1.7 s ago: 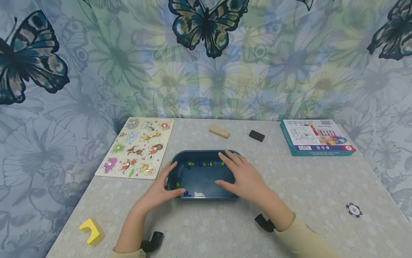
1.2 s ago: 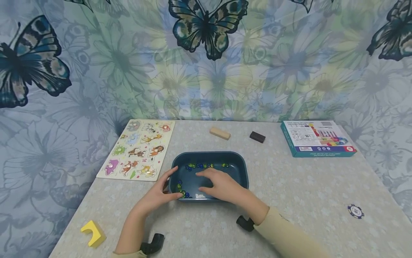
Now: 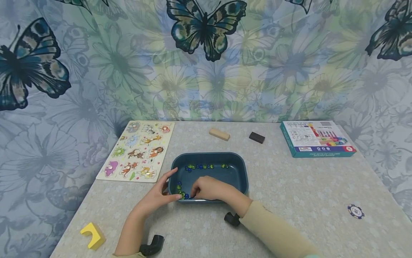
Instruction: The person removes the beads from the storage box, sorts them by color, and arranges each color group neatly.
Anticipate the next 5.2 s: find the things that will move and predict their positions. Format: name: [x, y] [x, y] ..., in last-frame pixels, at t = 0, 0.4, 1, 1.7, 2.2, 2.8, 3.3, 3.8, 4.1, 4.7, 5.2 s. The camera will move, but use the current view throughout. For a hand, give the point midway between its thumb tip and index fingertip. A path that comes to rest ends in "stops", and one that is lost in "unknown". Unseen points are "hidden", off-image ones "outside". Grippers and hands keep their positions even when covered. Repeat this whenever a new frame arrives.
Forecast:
blue glass bead: [191, 198] [187, 197] [209, 181] [237, 162] [254, 168] stops
right hand: [187, 199] [182, 199] [184, 197] [231, 164] [250, 169] [250, 172] [250, 170] [222, 166] [194, 181] [178, 194] [179, 191]

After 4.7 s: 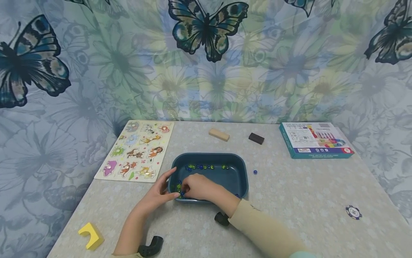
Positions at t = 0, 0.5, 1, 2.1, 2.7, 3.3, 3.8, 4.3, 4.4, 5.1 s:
blue glass bead: [182, 193] [184, 189] [222, 163] [262, 171] stops
blue glass bead: [237, 196] [237, 196] [237, 196] [237, 196] [237, 196] [235, 196] [233, 197] [233, 198] [234, 195] [242, 176]
right hand: [178, 194] [179, 192] [217, 165] [256, 173] [250, 167] [225, 187] [231, 196] [231, 198] [231, 198] [237, 175]

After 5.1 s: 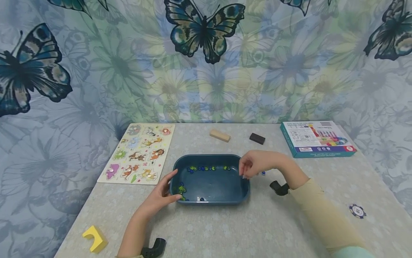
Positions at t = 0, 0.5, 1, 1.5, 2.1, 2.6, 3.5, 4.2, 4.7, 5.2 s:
blue glass bead: [243, 177] [270, 171] [269, 173] stops
blue glass bead: hidden hidden hidden hidden hidden hidden [190, 199] [193, 189] [240, 166] [268, 178]
right hand: [238, 176] [266, 172] [264, 173] [263, 172] [245, 163] [206, 189] [186, 200] [188, 190] [235, 168] [264, 179]

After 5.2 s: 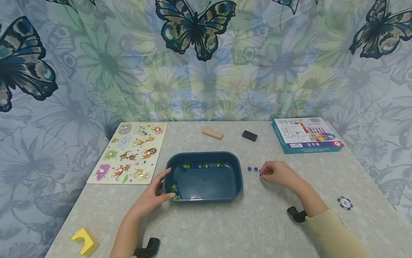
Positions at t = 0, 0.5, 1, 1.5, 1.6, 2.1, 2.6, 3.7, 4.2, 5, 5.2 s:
green glass bead: hidden hidden hidden hidden hidden hidden hidden hidden [177, 195] [232, 165] [248, 166]
right hand: [256, 176] [255, 176] [256, 173] [260, 170] [261, 170] [260, 170] [245, 158] [178, 199] [174, 199] [226, 167] [242, 168]

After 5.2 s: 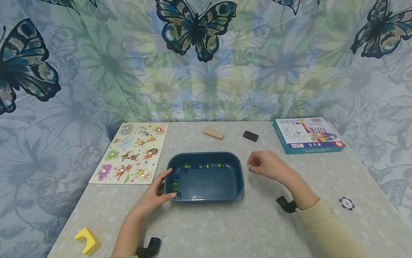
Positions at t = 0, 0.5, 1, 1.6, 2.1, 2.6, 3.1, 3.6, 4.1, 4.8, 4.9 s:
green glass bead: [249, 166] [250, 176] stops
green glass bead: hidden hidden hidden hidden hidden hidden [177, 194] [195, 189] [242, 169] [257, 177] [257, 178]
right hand: [243, 168] [246, 177] [246, 175] [212, 178] [185, 194] [176, 197] [173, 199] [188, 190] [236, 171] [252, 177] [252, 177]

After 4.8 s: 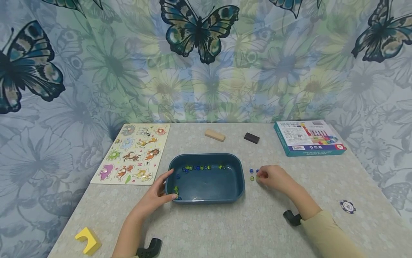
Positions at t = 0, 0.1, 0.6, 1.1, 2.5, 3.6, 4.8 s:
green glass bead: [220, 167] [220, 167] [220, 167] [220, 167] [217, 168] [264, 172] [262, 179]
right hand: [253, 179] [252, 179] [252, 179] [251, 173] [211, 170] [257, 173] [255, 175]

